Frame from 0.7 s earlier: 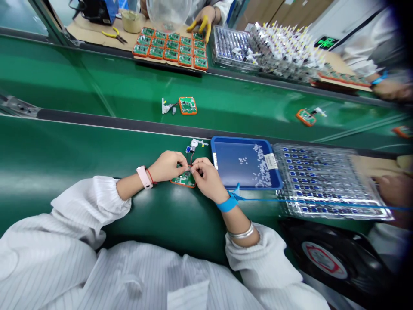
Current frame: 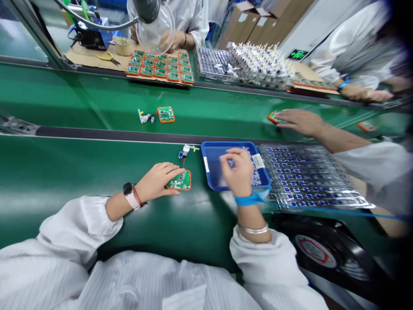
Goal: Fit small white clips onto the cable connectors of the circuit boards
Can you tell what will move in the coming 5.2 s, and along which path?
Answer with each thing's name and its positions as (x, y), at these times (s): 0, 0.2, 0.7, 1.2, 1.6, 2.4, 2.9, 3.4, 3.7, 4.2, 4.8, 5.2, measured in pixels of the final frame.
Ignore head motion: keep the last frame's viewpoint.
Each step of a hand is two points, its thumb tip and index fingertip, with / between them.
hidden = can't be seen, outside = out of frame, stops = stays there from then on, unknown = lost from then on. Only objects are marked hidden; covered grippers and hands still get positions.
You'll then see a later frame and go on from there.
green circuit board in orange frame: (179, 180) (179, 172) (100, 108) (51, 110) (51, 110) (51, 110) (51, 110) (51, 110) (51, 110) (51, 110) (51, 110) hidden
green circuit board in orange frame: (166, 115) (166, 115) (166, 115) (144, 111) (167, 150) (175, 186) (178, 184) (179, 181) (178, 181) (177, 182) (179, 182) (184, 134)
left hand: (181, 192)/(185, 170) (177, 181)/(180, 156) (106, 114)/(88, 102) (141, 115)/(136, 117) (160, 143)/(155, 141) (180, 179)/(180, 183) (180, 192)/(179, 179) (182, 195)/(184, 175) (182, 178)/(181, 177) (181, 177)/(182, 180) (180, 197)/(186, 175) (177, 148)/(174, 129)
right hand: (222, 160)/(220, 163) (241, 161)/(241, 164) (238, 165)/(239, 168) (238, 165)/(238, 168) (220, 164)/(219, 167) (184, 180)/(183, 184) (207, 169)/(206, 172) (235, 166)/(234, 170) (223, 166)/(222, 169) (186, 177)/(185, 181) (218, 166)/(217, 166) (243, 152)/(248, 152)

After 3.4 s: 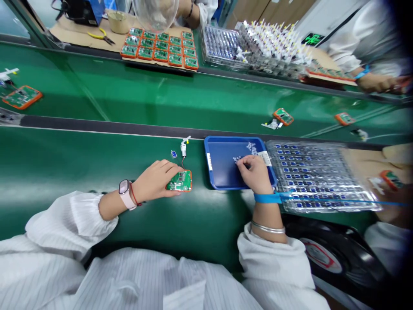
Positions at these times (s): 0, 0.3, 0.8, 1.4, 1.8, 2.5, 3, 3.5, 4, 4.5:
green circuit board in orange frame: (179, 180) (177, 181) (176, 182) (179, 181) (186, 131) (126, 100) (106, 99) stops
left hand: (182, 194)/(184, 172) (182, 176)/(182, 175) (181, 174)/(182, 178) (179, 196)/(187, 172) (177, 143)/(174, 121) (131, 107)/(123, 95) (134, 105)/(132, 98) (136, 108)/(134, 103) (137, 110)/(136, 108) (138, 111)/(136, 108)
right hand: (239, 162)/(238, 166) (227, 162)/(225, 166) (186, 174)/(185, 178) (221, 163)/(220, 163) (249, 147)/(253, 147) (254, 145)/(251, 147) (237, 153)/(234, 155) (253, 156)/(249, 155) (256, 152)/(254, 151) (256, 152)/(252, 153)

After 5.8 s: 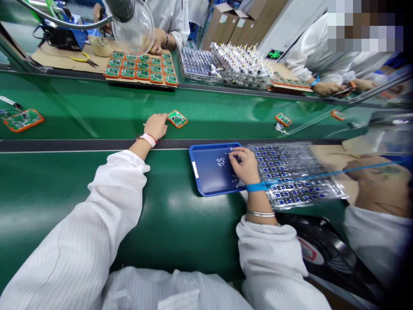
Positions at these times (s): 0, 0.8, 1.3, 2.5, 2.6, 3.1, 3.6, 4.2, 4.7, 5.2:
green circuit board in orange frame: (177, 119) (140, 122) (162, 193) (166, 195) (166, 196) (166, 196) (164, 197) (166, 196) (168, 158) (126, 124)
left hand: (166, 127)/(168, 120) (147, 129)/(136, 117) (164, 201)/(168, 184) (168, 189)/(170, 186) (168, 189)/(170, 185) (168, 189)/(169, 187) (171, 188)/(171, 190) (171, 201)/(170, 185) (166, 162)/(159, 142) (131, 132)/(117, 112)
right hand: (231, 157)/(228, 157) (229, 154)/(228, 157) (175, 186)/(175, 190) (213, 166)/(212, 170) (225, 163)/(225, 167) (226, 165)/(226, 168) (174, 188)/(173, 192) (185, 182)/(184, 186) (235, 176)/(238, 177) (247, 172)/(248, 171)

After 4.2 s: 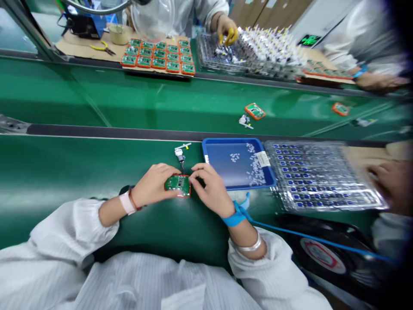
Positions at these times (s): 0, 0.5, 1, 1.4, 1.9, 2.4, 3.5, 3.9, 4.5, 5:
green circuit board in orange frame: (178, 185) (193, 142) (143, 110) (136, 110) (48, 101) stops
green circuit board in orange frame: (255, 111) (255, 111) (255, 111) (255, 111) (255, 111) (255, 111) (255, 111) (255, 111) (146, 107) (174, 120)
left hand: (181, 192)/(181, 176) (179, 152)/(173, 132) (145, 121)/(132, 100) (140, 116)/(132, 102) (140, 116)/(135, 104) (141, 115)/(135, 106) (166, 117)/(163, 109) (186, 117)/(185, 114) (146, 119)/(136, 109) (160, 139)/(153, 123)
right hand: (197, 174)/(196, 178) (250, 173)/(253, 174) (264, 170)/(265, 169) (258, 166)/(257, 168) (255, 165)/(253, 167) (247, 163)/(244, 162) (257, 163)/(256, 166) (256, 164)/(255, 166) (256, 163)/(255, 165) (244, 161)/(244, 164)

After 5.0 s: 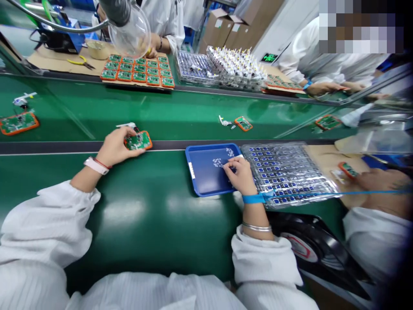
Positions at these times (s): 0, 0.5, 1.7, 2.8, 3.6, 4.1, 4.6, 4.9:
green circuit board in orange frame: (138, 142) (162, 202) (154, 206) (157, 203) (150, 207) (151, 209) (127, 139) (125, 127)
left hand: (143, 150)/(135, 135) (167, 213)/(167, 193) (163, 196)/(164, 199) (163, 196)/(164, 193) (165, 196)/(166, 198) (164, 209)/(165, 195) (138, 139)/(129, 121) (136, 129)/(126, 113)
right hand: (225, 166)/(226, 169) (224, 167)/(225, 169) (167, 196)/(168, 200) (227, 163)/(226, 167) (168, 195)/(168, 199) (176, 189)/(175, 194) (223, 166)/(223, 168) (222, 166)/(223, 170)

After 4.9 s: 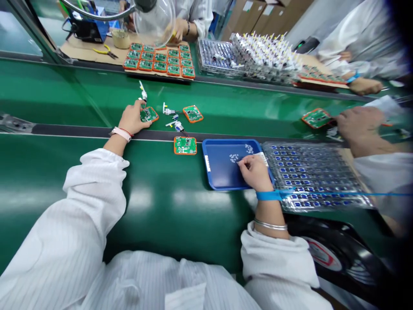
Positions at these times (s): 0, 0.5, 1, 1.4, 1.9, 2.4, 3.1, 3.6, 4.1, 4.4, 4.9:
green circuit board in orange frame: (148, 115) (40, 107) stops
green circuit board in orange frame: (185, 146) (180, 158) (177, 188) (177, 188) (179, 186) (178, 185) (178, 187) (180, 182) (165, 107) (148, 109) (148, 109)
green circuit board in orange frame: (193, 114) (193, 114) (193, 114) (193, 114) (193, 114) (193, 114) (193, 114) (193, 114) (193, 114) (111, 105) (104, 92)
left hand: (154, 119)/(146, 102) (183, 171)/(185, 150) (182, 180)/(183, 181) (180, 179)/(181, 183) (179, 202)/(182, 177) (182, 187)/(183, 178) (181, 180)/(182, 184) (182, 194)/(186, 170) (176, 114)/(168, 98) (132, 111)/(112, 101) (109, 100)/(93, 94)
right hand: (239, 163)/(240, 166) (204, 170)/(203, 173) (186, 180)/(184, 183) (185, 181)/(184, 186) (243, 157)/(242, 160) (234, 160)/(233, 163) (187, 181)/(187, 186) (233, 160)/(233, 164) (237, 163)/(237, 165) (236, 163)/(236, 166) (235, 162)/(234, 165)

